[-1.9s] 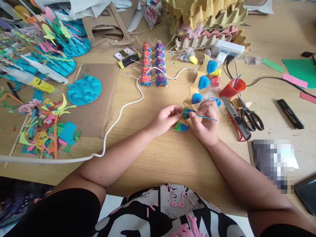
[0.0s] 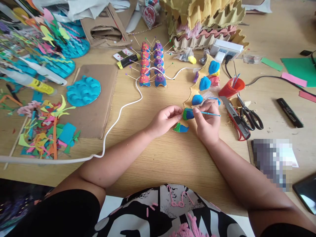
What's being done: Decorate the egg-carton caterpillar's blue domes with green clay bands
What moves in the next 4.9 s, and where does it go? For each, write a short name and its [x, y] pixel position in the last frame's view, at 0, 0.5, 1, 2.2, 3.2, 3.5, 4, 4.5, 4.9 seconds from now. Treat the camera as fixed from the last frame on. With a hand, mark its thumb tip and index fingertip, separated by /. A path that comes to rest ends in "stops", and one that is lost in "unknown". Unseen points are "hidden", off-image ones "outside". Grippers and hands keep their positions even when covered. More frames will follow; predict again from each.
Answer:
egg-carton strip with blue clay domes: [197, 100] [197, 100] [197, 100] [197, 100] [196, 99] [195, 98] [189, 91] stops
left hand: [186, 116]/[183, 114] [186, 116]/[184, 115] [186, 116]/[184, 114] [186, 117]/[184, 115] [186, 116]/[183, 114] [185, 115]/[182, 112] [181, 109]/[178, 107] stops
right hand: [194, 108]/[197, 112] [192, 107]/[198, 112] [194, 106]/[198, 112] [194, 106]/[198, 112] [192, 107]/[197, 113] [190, 110]/[194, 113] [195, 108]/[199, 113] [186, 113]/[192, 116] [189, 112]/[194, 116]

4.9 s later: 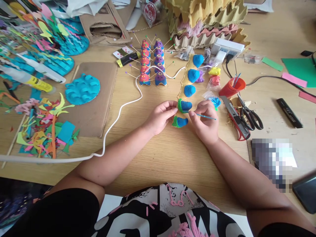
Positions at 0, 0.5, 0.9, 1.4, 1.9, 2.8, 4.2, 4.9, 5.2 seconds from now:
thin blue sculpting tool: [202, 116] [201, 115] [201, 114] [203, 113] [201, 113] [202, 113] [209, 110] stops
left hand: [181, 108]/[178, 106] [178, 106]/[177, 103] [177, 106]/[177, 103] stops
right hand: [189, 111]/[194, 116] [188, 112]/[193, 115] [189, 110]/[194, 114] [192, 110]/[196, 113] [189, 110]/[194, 114] [189, 110]/[195, 115] [202, 105]/[204, 110] [204, 101]/[200, 105] [204, 100]/[198, 105]

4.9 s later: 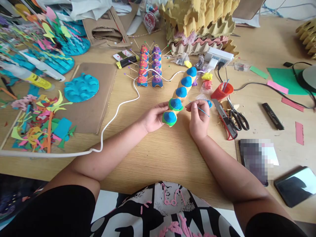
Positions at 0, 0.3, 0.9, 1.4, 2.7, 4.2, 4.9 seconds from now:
egg-carton strip with blue clay domes: [181, 93] [181, 93] [179, 90] [179, 90] [184, 81] [181, 81] [181, 82]
thin blue sculpting tool: [202, 111] [201, 111] [192, 112] [190, 111] [190, 104] [199, 100] [194, 101]
left hand: [169, 107]/[174, 103] [170, 108]/[175, 103] [171, 106]/[174, 102] [170, 105]/[173, 100] [171, 85]/[179, 93] [169, 90]/[175, 90] [171, 91]/[175, 90]
right hand: [194, 102]/[192, 106] [195, 101]/[190, 106] [181, 108]/[186, 111] [186, 104]/[181, 111] [181, 99]/[178, 102] [193, 93]/[190, 98] [194, 94]/[193, 97]

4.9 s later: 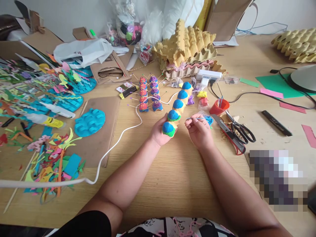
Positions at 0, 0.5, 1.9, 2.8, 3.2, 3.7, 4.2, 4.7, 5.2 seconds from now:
right hand: [192, 117]/[193, 118] [183, 122]/[184, 122] [188, 118]/[191, 123] [181, 122]/[182, 125] [181, 121]/[182, 125] [181, 122]/[181, 125] [179, 122]/[181, 126] [182, 121]/[183, 126] [182, 121]/[184, 126]

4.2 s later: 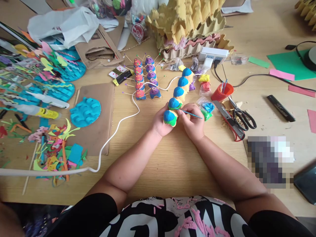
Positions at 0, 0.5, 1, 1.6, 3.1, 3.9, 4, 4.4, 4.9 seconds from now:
right hand: [178, 110]/[181, 114] [181, 109]/[182, 114] [181, 109]/[183, 114] [181, 111]/[182, 114] [184, 109]/[186, 113] [184, 108]/[186, 112] stops

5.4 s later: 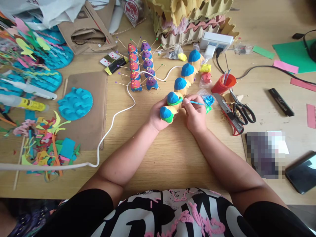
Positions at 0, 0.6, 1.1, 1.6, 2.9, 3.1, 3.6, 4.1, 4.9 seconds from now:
thin blue sculpting tool: [195, 103] [195, 102] [194, 101] [195, 102] [195, 102] [195, 101] [191, 100] [189, 100] [190, 97]
left hand: [171, 97]/[176, 93] [171, 97]/[178, 95] [169, 97]/[176, 92] [171, 96]/[178, 94] [169, 96]/[178, 95] [170, 96]/[178, 94] [169, 93]/[178, 95] [171, 94]/[178, 95] [166, 91]/[176, 94]
right hand: [184, 98]/[186, 103] [185, 99]/[186, 102] [186, 98]/[187, 102] [185, 97]/[187, 104] [186, 95]/[188, 104] [185, 95]/[189, 106] [196, 91]/[196, 106] [193, 93]/[191, 104] [197, 87]/[191, 97]

